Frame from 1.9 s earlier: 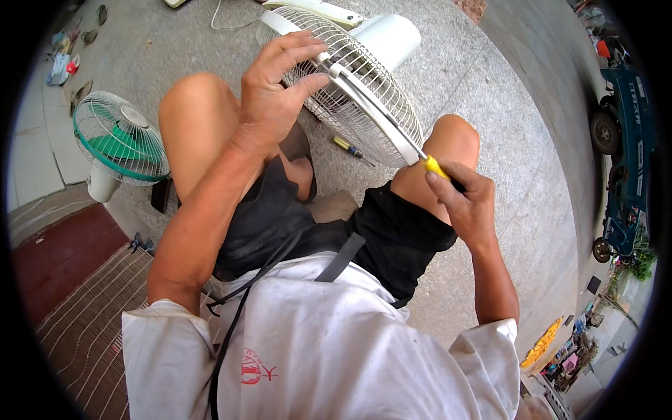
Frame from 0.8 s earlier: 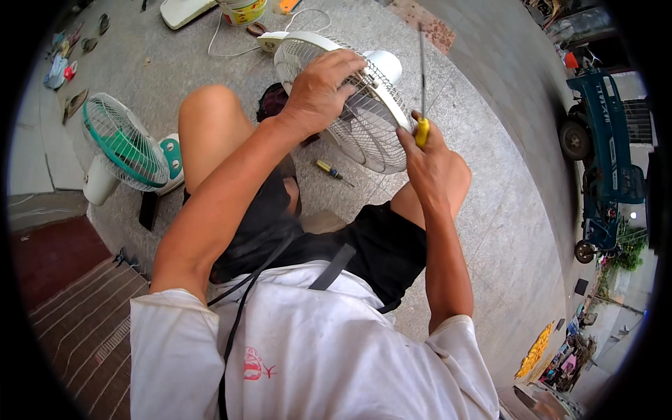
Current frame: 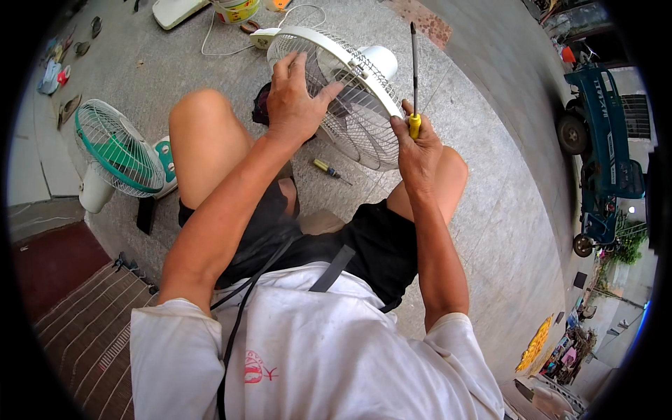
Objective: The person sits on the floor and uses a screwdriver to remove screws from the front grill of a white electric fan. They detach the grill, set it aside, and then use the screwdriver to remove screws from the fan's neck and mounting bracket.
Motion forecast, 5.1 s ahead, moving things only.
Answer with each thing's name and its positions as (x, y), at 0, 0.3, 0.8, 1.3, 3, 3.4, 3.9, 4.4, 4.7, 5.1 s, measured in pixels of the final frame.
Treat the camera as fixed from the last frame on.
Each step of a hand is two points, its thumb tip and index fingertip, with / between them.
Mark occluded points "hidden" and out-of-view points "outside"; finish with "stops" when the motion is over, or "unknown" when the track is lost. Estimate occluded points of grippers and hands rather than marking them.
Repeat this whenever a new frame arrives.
white electric fan: (344, 94) (341, 89) (366, 73) (372, 91) (388, 102) (393, 102) (395, 105) (365, 108) stops
long screwdriver with yellow and black handle: (415, 119) (421, 111) (460, 82) (457, 105) (463, 122) (461, 128) (460, 135) (482, 134) (459, 125) (468, 123)
maroon cloth rag: (261, 105) (261, 105) (261, 105) (280, 99) (297, 83) hidden hidden hidden hidden hidden
left hand: (338, 87)/(302, 54) (342, 87)/(310, 52) (326, 78)/(318, 74) (307, 118)/(295, 126) (294, 93)/(288, 105) (305, 88)/(295, 97) (308, 74)/(295, 87) (317, 62)/(307, 73) stops
right hand: (393, 119)/(403, 106) (401, 113)/(414, 99) (445, 83)/(447, 84) (445, 100)/(442, 106) (455, 114)/(448, 122) (455, 120)/(446, 126) (455, 127)/(444, 132) (475, 135)/(477, 138) (461, 131)/(465, 126) (467, 129)/(468, 126)

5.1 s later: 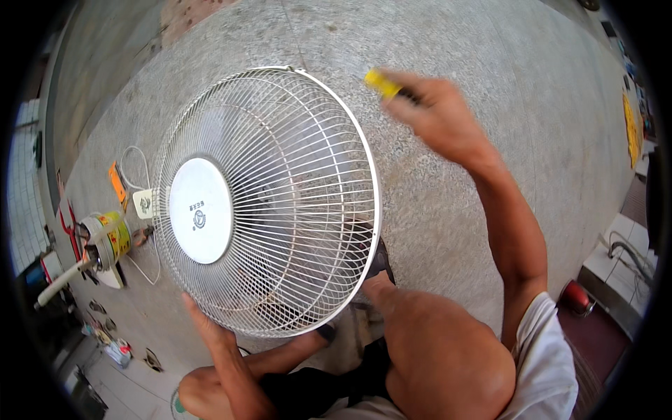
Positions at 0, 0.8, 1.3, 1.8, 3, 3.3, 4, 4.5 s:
white electric fan: (262, 203) (264, 207) (265, 207) (261, 210) (261, 213) (263, 212) (252, 176) (258, 165)
long screwdriver with yellow and black handle: (376, 80) (377, 51) (412, 10) (367, 97) (337, 100) (350, 89) (393, 52) (399, 55)
left hand: (183, 293)/(196, 272) (199, 302)/(209, 283) (198, 302)/(209, 283) (196, 305)/(210, 284) (201, 305)/(215, 282) (199, 302)/(212, 281) (169, 259)/(179, 230) (162, 242)/(188, 214)
right hand: (388, 102)/(384, 78) (395, 77)/(380, 50) (412, 49)/(418, 14) (371, 129)/(376, 109) (314, 155)/(342, 110) (326, 134)/(350, 114) (376, 58)/(371, 70) (383, 64)/(375, 71)

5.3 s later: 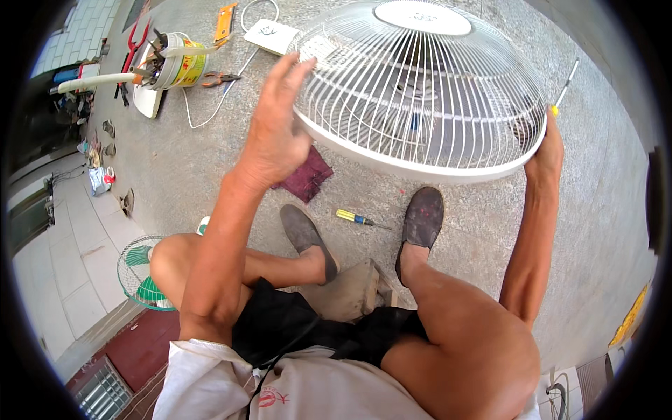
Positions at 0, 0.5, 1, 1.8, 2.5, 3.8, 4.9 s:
white electric fan: (415, 89) (460, 99) outside (132, 304) (155, 241) (194, 163) (264, 137)
long screwdriver with yellow and black handle: (554, 109) hidden hidden hidden (64, 180) (175, 108) (281, 116)
left hand: (313, 120)/(311, 58) (212, 229)/(139, 141) (202, 322)/(161, 257) (167, 312)/(149, 261) (113, 298)/(103, 246) (142, 180)/(162, 160) (185, 174)/(199, 166)

